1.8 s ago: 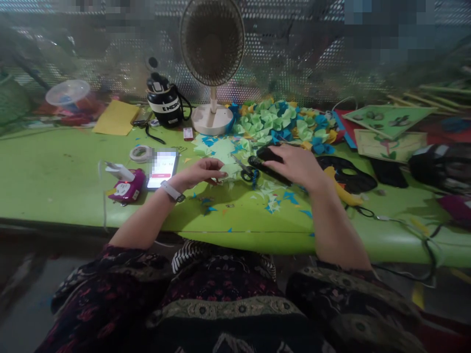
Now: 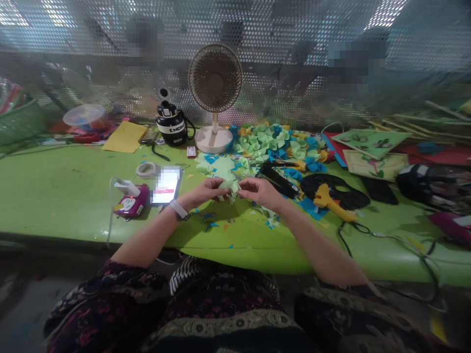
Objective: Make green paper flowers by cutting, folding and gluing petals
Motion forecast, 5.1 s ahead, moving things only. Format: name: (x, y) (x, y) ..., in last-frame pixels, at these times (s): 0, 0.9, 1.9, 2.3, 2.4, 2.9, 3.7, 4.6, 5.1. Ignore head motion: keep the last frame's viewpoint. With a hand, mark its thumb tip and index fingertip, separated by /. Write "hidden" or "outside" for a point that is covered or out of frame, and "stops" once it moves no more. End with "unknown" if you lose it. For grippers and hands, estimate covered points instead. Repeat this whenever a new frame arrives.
left hand: (233, 192)/(229, 192) (233, 192)/(230, 192) (237, 204)/(233, 199) (236, 203)/(231, 201) (236, 203)/(231, 199) (229, 193)/(229, 191) (226, 202)/(223, 205) (227, 187)/(232, 181) (227, 188)/(233, 182)
right hand: (236, 194)/(236, 189) (238, 192)/(236, 190) (236, 199)/(228, 195) (230, 197)/(232, 200) (232, 193)/(233, 199) (236, 191)/(239, 193) (234, 202)/(234, 202) (235, 190)/(238, 192) (234, 190)/(238, 192)

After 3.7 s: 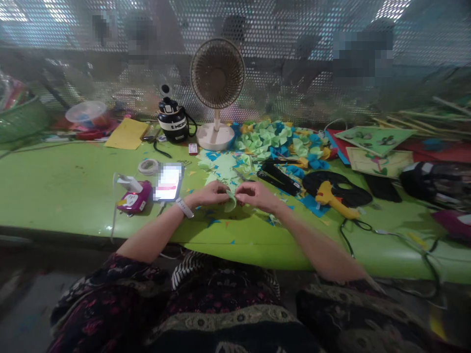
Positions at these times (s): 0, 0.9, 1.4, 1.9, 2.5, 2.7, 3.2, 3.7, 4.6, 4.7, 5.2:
light green paper flower: (231, 193) (233, 186) (234, 186) (235, 187) (233, 184) (233, 183) (231, 182) (235, 183) stops
left hand: (228, 199)/(225, 202) (229, 184)/(234, 178) (229, 185)/(235, 179) (230, 186)/(236, 181) (234, 186)/(235, 178) (235, 187)/(236, 176) (231, 182)/(233, 171) (235, 184)/(232, 179) (235, 186)/(234, 183) (236, 187)/(236, 182) (229, 174)/(231, 172)
right hand: (236, 199)/(236, 199) (237, 187)/(240, 189) (236, 187)/(240, 188) (236, 188)/(238, 188) (241, 186)/(236, 180) (241, 185)/(233, 180) (235, 189)/(227, 178) (239, 187)/(236, 180) (241, 184)/(238, 185) (241, 183)/(238, 184) (245, 179)/(241, 180)

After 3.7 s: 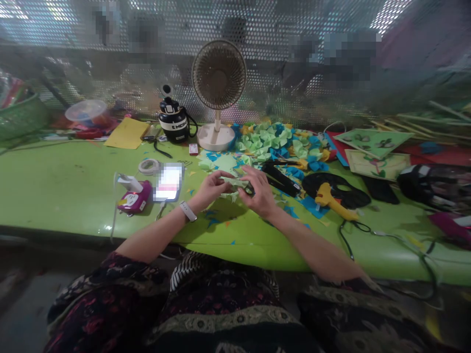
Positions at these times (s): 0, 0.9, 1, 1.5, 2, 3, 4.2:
left hand: (235, 185)/(232, 179) (235, 186)/(234, 183) (236, 188)/(236, 183) (230, 174)/(232, 173) (231, 181)/(233, 176) (232, 189)/(239, 180) (235, 194)/(245, 186)
right hand: (239, 188)/(237, 180) (241, 184)/(238, 185) (242, 184)/(238, 185) (246, 180)/(242, 181) (244, 182)/(240, 182) (235, 191)/(234, 181) (241, 186)/(238, 184)

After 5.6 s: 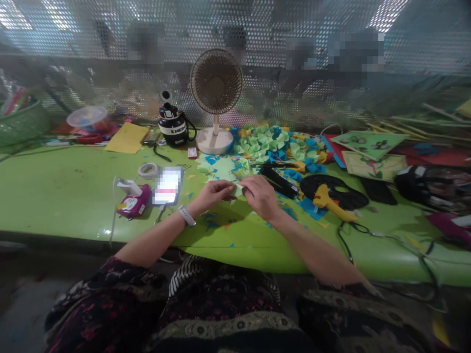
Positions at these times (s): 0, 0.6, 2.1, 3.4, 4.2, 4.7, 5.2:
left hand: (236, 189)/(235, 189) (235, 184)/(235, 188) (233, 182)/(232, 183) (232, 186)/(237, 180) (233, 189)/(238, 181) (228, 184)/(236, 179) (231, 189)/(234, 182)
right hand: (243, 186)/(236, 186) (236, 195)/(227, 178) (239, 184)/(239, 183) (241, 184)/(243, 184) (242, 187)/(237, 185) stops

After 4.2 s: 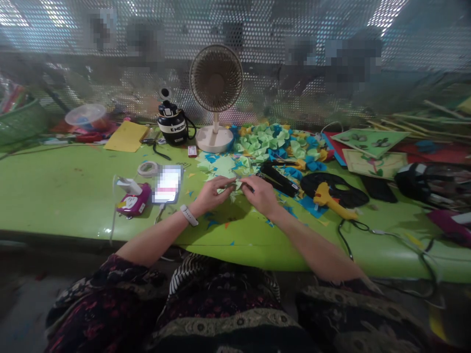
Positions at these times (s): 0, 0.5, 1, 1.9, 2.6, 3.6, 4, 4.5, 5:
light green paper flower: (237, 185) (236, 182) (236, 185) (234, 188) (234, 188) (225, 187) (232, 184) (236, 182) (235, 180)
left hand: (233, 188)/(238, 180) (228, 182)/(236, 178) (231, 188)/(235, 180) (233, 188)/(235, 184) (233, 187)/(234, 185) (226, 185)/(224, 190) (228, 181)/(224, 185) (232, 183)/(230, 187) (233, 183)/(230, 184)
right hand: (243, 185)/(238, 184) (245, 184)/(241, 184) (243, 185)/(238, 185) (243, 186)/(235, 184) (241, 186)/(237, 184) (228, 209)/(224, 185) (237, 188)/(236, 176) (241, 182)/(241, 186) (239, 185)/(240, 185)

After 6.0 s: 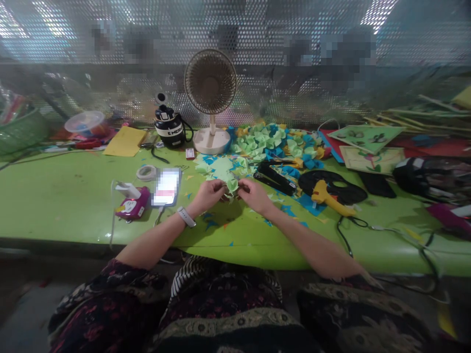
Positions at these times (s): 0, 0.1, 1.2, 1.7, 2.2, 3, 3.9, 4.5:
light green paper flower: (231, 184) (231, 184) (232, 183) (232, 183) (232, 183) (233, 181) (237, 173) (232, 178)
left hand: (230, 189)/(226, 191) (230, 190)/(224, 193) (229, 187)/(228, 183) (229, 185)/(226, 183) (230, 184)/(224, 189) (226, 180)/(221, 186) (215, 167)/(214, 180) (212, 165)/(211, 178)
right hand: (236, 190)/(232, 189) (237, 191)/(233, 190) (235, 186)/(238, 180) (236, 185)/(238, 182) (235, 182)/(239, 183) (239, 178)/(242, 182) (244, 173)/(247, 176) (239, 179)/(243, 181)

